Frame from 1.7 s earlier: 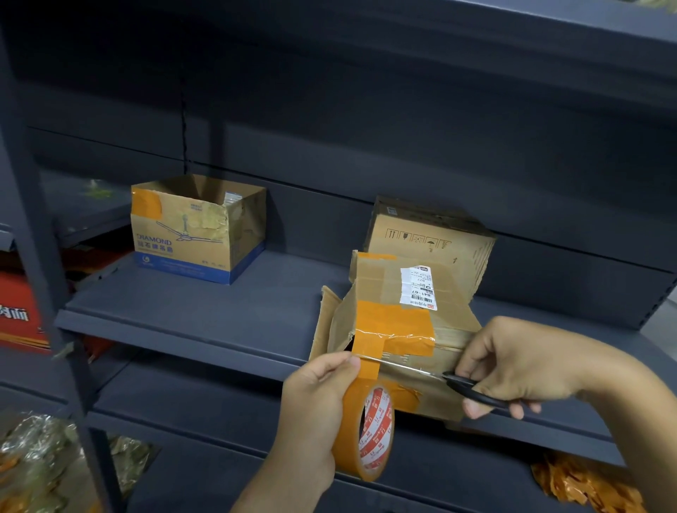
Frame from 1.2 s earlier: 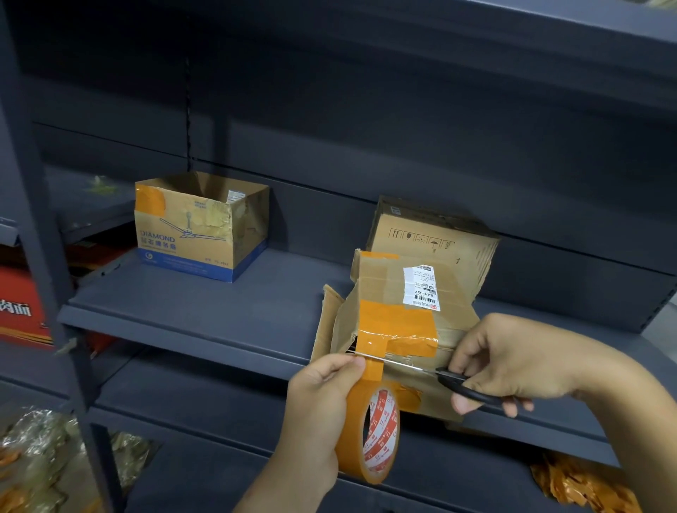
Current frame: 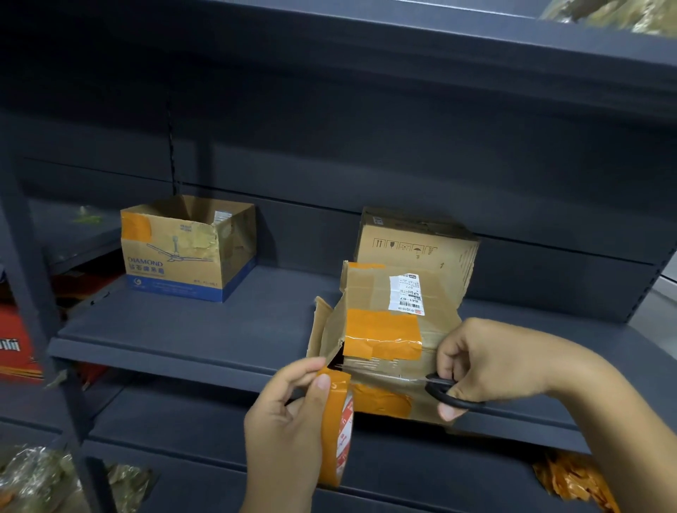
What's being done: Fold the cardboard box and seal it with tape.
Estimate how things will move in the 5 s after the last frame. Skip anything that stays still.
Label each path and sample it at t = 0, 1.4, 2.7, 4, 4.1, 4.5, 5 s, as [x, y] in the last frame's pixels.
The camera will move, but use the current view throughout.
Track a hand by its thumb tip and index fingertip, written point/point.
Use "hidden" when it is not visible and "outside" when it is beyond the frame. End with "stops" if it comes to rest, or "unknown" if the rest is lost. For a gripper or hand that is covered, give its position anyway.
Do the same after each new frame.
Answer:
orange tape roll: [335, 428] [243, 351] [253, 348] stops
black-handled scissors: [434, 386] [471, 379] hidden [467, 388] stops
small cardboard box with white label and orange tape: [389, 338] [389, 338] [377, 336] [387, 327] [388, 325] [397, 326] [396, 336]
left hand: [325, 381]/[322, 360] [230, 287]/[231, 273] [348, 319]/[358, 299] [356, 361]/[354, 331] [371, 373]/[356, 355] [401, 353]/[370, 374] [390, 378]/[361, 401]
right hand: [429, 423]/[442, 396] [468, 382]/[496, 398] [399, 327]/[397, 303] [383, 354]/[386, 339] [383, 361]/[388, 344] [398, 371]/[386, 353] [463, 307]/[470, 270]

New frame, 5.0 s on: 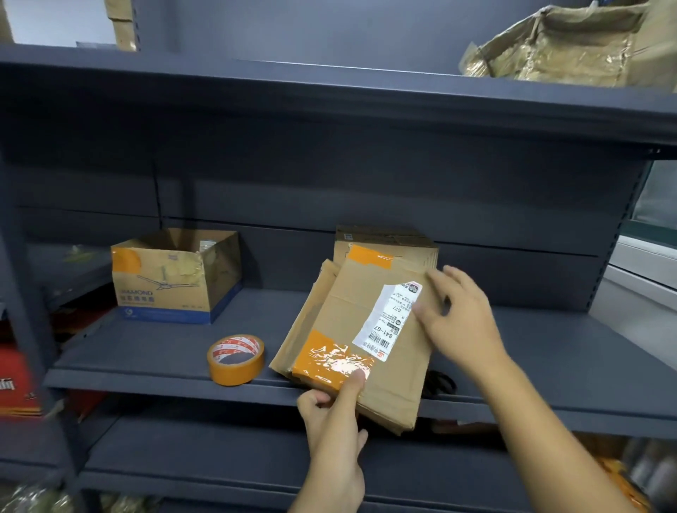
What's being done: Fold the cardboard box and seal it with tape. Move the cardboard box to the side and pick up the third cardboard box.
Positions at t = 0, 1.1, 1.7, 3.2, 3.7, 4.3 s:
small cardboard box with white label and orange tape: [360, 333] [315, 299] [254, 285] [272, 275] stops
left hand: [357, 370]/[336, 395] [259, 320]/[269, 309] [202, 297]/[205, 279] [244, 295]/[229, 291] [298, 284]/[298, 270] [346, 306]/[332, 292]
right hand: [418, 304]/[423, 272] [375, 328]/[387, 333] [305, 320]/[312, 325] [310, 312]/[319, 299] [407, 299]/[402, 296] [421, 318]/[426, 305]

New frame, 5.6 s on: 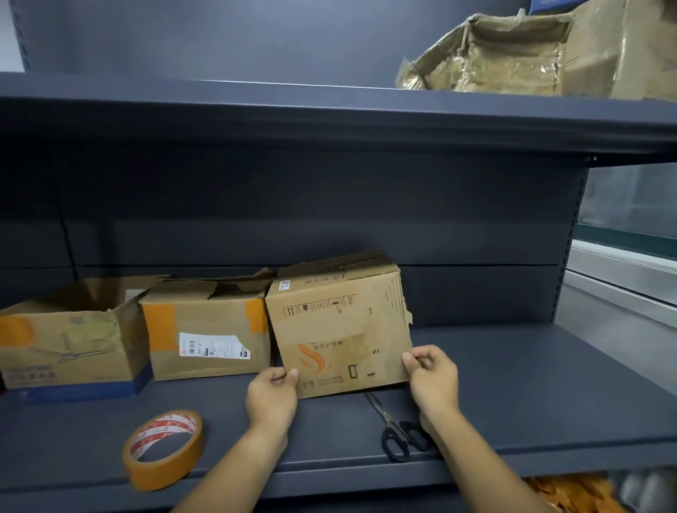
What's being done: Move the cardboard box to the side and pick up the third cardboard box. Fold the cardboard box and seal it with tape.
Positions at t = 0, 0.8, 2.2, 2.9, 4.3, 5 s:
orange tape roll: [164, 450] [164, 450] [164, 450] [164, 450] [164, 450] [174, 438]
larger cardboard box with orange flame logo: [341, 328] [336, 350] [300, 373] [303, 376] [311, 386] [310, 385]
left hand: [293, 370]/[291, 372] [275, 395]/[259, 386] [248, 382]/[232, 336] [235, 355]/[244, 334] [187, 332]/[200, 324] [202, 431]/[203, 397]
right hand: [406, 358]/[406, 360] [423, 341]/[421, 338] [380, 375]/[385, 335] [357, 348]/[348, 327] [331, 333]/[326, 319] [335, 332]/[328, 319]

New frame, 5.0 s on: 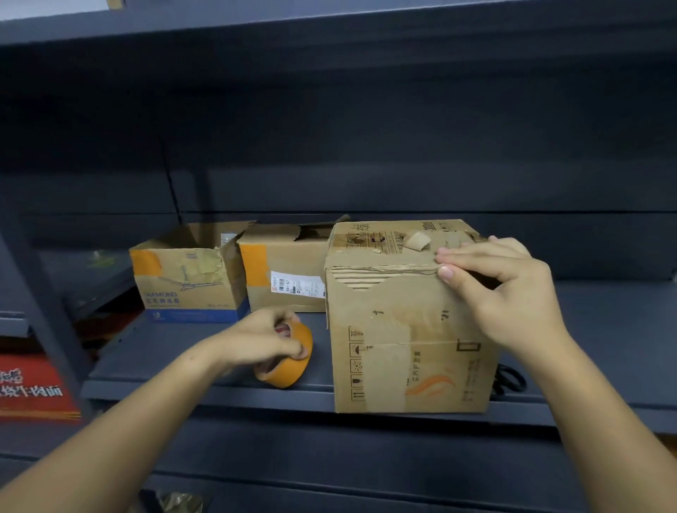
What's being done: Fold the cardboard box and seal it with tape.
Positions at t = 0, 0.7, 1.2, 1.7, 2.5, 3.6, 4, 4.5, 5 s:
orange tape roll: [284, 354] [291, 371] [288, 374] [286, 378] [279, 383] [283, 392] [294, 333] [416, 278] [470, 281]
left hand: [307, 351]/[303, 325] [311, 375]/[314, 333] [292, 360]/[305, 343] [289, 343]/[298, 341] [282, 337]/[281, 334] [271, 349]/[276, 360] [260, 272]/[271, 293] [350, 203]/[358, 227] [366, 240]/[368, 239]
right hand: [440, 267]/[434, 254] [439, 270]/[435, 252] [440, 271]/[432, 256] [440, 269]/[432, 256] [442, 268]/[433, 254] [444, 267]/[436, 245] [435, 268]/[432, 244] [384, 317]/[404, 335] [423, 309]/[446, 327]

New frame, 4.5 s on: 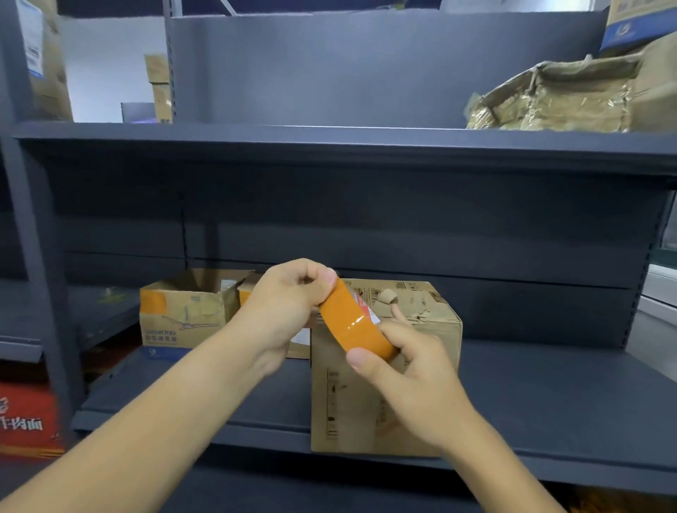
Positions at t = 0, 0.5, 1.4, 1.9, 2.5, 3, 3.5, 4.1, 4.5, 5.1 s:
orange tape roll: [357, 320] [381, 321] [474, 331] [502, 324] [522, 327] [524, 313] [524, 326] [520, 333] [522, 334] [515, 347]
left hand: [334, 269]/[339, 287] [344, 296]/[346, 296] [318, 274]/[323, 269] [317, 283]/[318, 280] [307, 294]/[307, 290] [310, 300]/[310, 295] [305, 309]/[304, 305] [308, 316]/[308, 314] [311, 315]/[310, 312] [310, 321]/[309, 317]
right hand: [350, 352]/[367, 369] [375, 347]/[393, 362] [431, 306]/[469, 331] [454, 297]/[508, 315] [483, 281]/[543, 302] [481, 294]/[533, 296] [473, 299]/[520, 303] [471, 308]/[517, 312] [471, 302]/[518, 309] [468, 314]/[517, 322]

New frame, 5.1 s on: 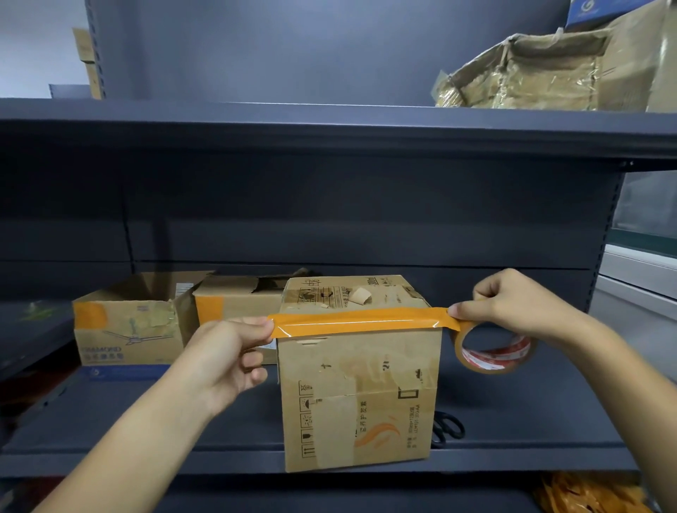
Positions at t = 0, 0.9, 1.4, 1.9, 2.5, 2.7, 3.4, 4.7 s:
orange tape roll: [495, 343] [477, 359] [478, 343] [481, 342] [485, 333] [487, 329] [501, 329] [492, 309]
left hand: [274, 330]/[273, 325] [306, 321]/[314, 309] [331, 320]/[344, 291] [443, 309]/[435, 308] [432, 312]/[431, 308] [466, 280]/[468, 286] [463, 299]/[470, 297] [484, 291]/[488, 295]
right hand: [445, 310]/[497, 316] [445, 314]/[470, 334] [469, 306]/[491, 326] [471, 302]/[495, 325] [477, 297]/[495, 318] [486, 304]/[492, 316] [478, 313]/[484, 320] [434, 414]/[440, 410]

